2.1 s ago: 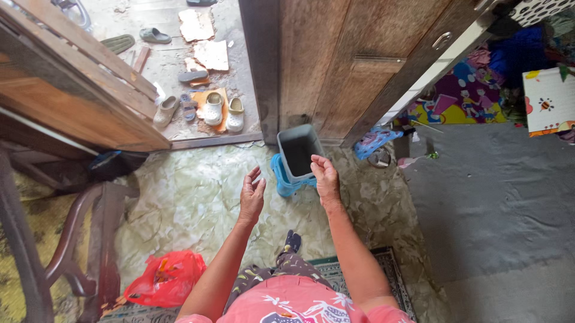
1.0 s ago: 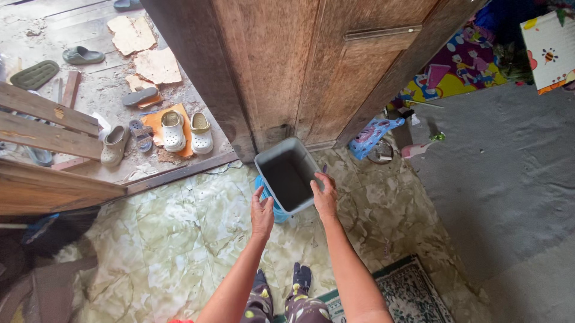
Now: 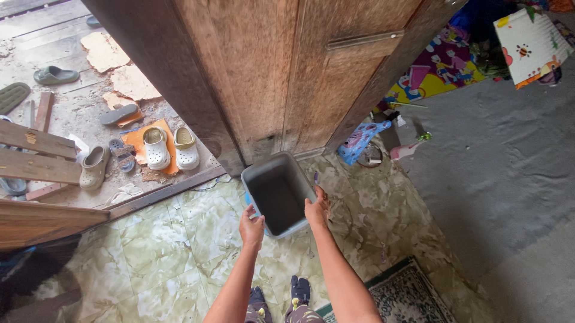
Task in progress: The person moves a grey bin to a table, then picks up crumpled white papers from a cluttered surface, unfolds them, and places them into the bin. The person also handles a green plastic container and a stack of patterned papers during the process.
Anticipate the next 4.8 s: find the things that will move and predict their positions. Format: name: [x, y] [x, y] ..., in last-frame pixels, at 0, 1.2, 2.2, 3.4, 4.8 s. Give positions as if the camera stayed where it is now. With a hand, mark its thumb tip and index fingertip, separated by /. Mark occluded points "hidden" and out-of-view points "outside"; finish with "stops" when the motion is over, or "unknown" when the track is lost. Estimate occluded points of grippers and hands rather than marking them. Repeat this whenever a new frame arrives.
grey plastic bin: [279, 195] [350, 252] outside outside outside
left hand: [263, 217]/[253, 205] [306, 246]/[315, 226] outside outside outside
right hand: [308, 199]/[317, 186] [367, 306]/[387, 299] outside outside outside

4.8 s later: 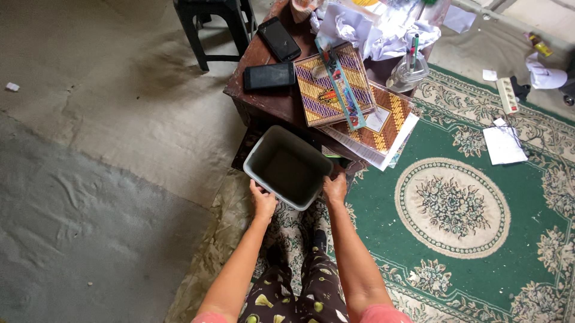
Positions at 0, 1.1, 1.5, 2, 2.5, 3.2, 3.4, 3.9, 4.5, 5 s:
left hand: [275, 190]/[253, 179] [282, 195]/[268, 180] [315, 191]/[305, 173] [401, 164]/[389, 147] [453, 138]/[439, 124] [459, 37]/[447, 25] [445, 19]/[433, 9] outside outside outside
right hand: [325, 173]/[334, 165] [336, 185]/[343, 177] [374, 193]/[378, 184] [468, 162]/[467, 153] [534, 137]/[533, 129] [524, 32]/[519, 26] [517, 4]/outside outside outside outside

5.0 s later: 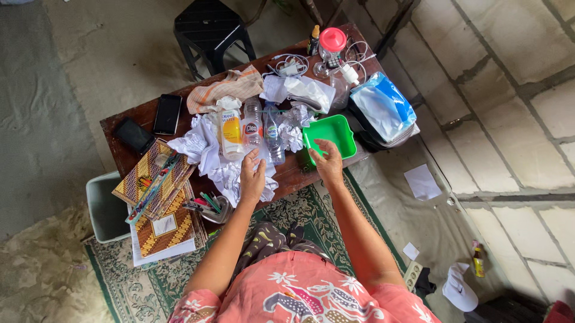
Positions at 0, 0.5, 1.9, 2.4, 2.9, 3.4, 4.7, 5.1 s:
crumpled white paper ball: [290, 136] [293, 136] [280, 124] [276, 127] [264, 148] [261, 184] [101, 234] [78, 235]
left hand: [263, 161]/[257, 150] [270, 144]/[264, 134] [277, 125]/[274, 116] [272, 130]/[270, 121] [260, 147]/[255, 142] [256, 187]/[254, 180] [95, 247]/[91, 241] [76, 251]/[64, 238]
right hand: [310, 150]/[316, 141] [297, 144]/[302, 129] [284, 123]/[284, 118] [284, 125]/[278, 124] [269, 145]/[267, 144] [266, 179]/[264, 173] [108, 232]/[105, 227] [81, 230]/[74, 217]

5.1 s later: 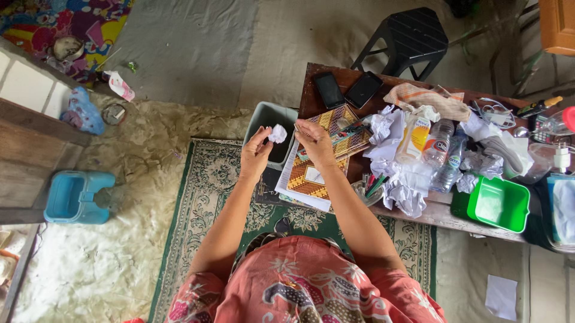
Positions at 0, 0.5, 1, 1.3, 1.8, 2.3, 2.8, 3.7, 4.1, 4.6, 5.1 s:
crumpled white paper ball: [483, 164] [483, 164] [483, 164] [483, 164] [483, 164] [483, 164] [483, 164] [483, 164] [484, 156] [487, 149] [453, 154]
left hand: [271, 144]/[270, 130] [287, 144]/[288, 133] [333, 152]/[336, 143] [373, 165]/[375, 156] [431, 187]/[433, 176] [451, 191]/[452, 180] [462, 163]/[463, 156] [464, 157]/[462, 150] [464, 161]/[463, 153] [479, 155]/[477, 146] [455, 152]/[455, 147]
right hand: [296, 134]/[296, 121] [318, 141]/[320, 134] [368, 158]/[370, 151] [408, 176]/[410, 170] [477, 203]/[479, 197] [501, 207]/[503, 203] [505, 186]/[508, 183] [497, 169]/[513, 155] [502, 166]/[504, 163] [508, 157]/[528, 145] [470, 159]/[478, 144]

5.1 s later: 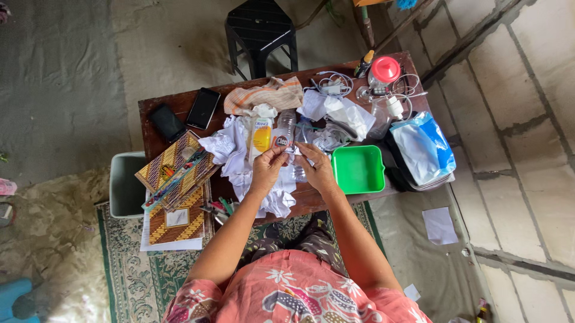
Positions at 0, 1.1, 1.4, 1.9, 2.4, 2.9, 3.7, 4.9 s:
crumpled white paper ball: [292, 153] [285, 189] [280, 210] [259, 246] [223, 291] outside outside [101, 261]
left hand: [286, 155]/[288, 148] [282, 199]/[279, 184] [274, 215]/[275, 205] [252, 253]/[253, 244] [213, 305]/[211, 294] outside outside [80, 285]/[76, 279]
right hand: [296, 159]/[295, 143] [293, 200]/[296, 191] [284, 223]/[292, 216] [261, 265]/[276, 257] [220, 307]/[220, 306] outside outside [92, 273]/[86, 267]

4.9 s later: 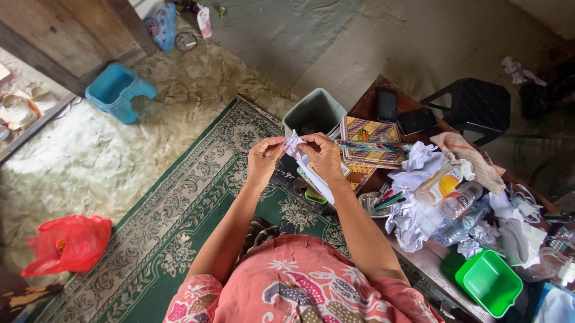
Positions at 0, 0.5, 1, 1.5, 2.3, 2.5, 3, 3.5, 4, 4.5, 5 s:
crumpled white paper ball: [294, 144] [321, 115] [329, 109] hidden hidden hidden hidden hidden hidden hidden hidden
left hand: [282, 146]/[283, 140] [302, 118]/[305, 112] [312, 107]/[316, 103] [327, 112]/[333, 110] [368, 155]/[374, 155] [382, 175]/[387, 175] [417, 223]/[422, 222] [433, 232]/[437, 229] [434, 190]/[438, 188] [417, 156]/[420, 153] [415, 150]/[414, 145]
right hand: [300, 148]/[302, 141] [327, 118]/[332, 114] [341, 113]/[348, 106] [354, 131]/[360, 127] [388, 188]/[394, 184] [401, 209]/[408, 206] [445, 265]/[453, 262] [465, 275]/[474, 273] [460, 227]/[469, 223] [443, 187]/[450, 184] [443, 173]/[449, 168]

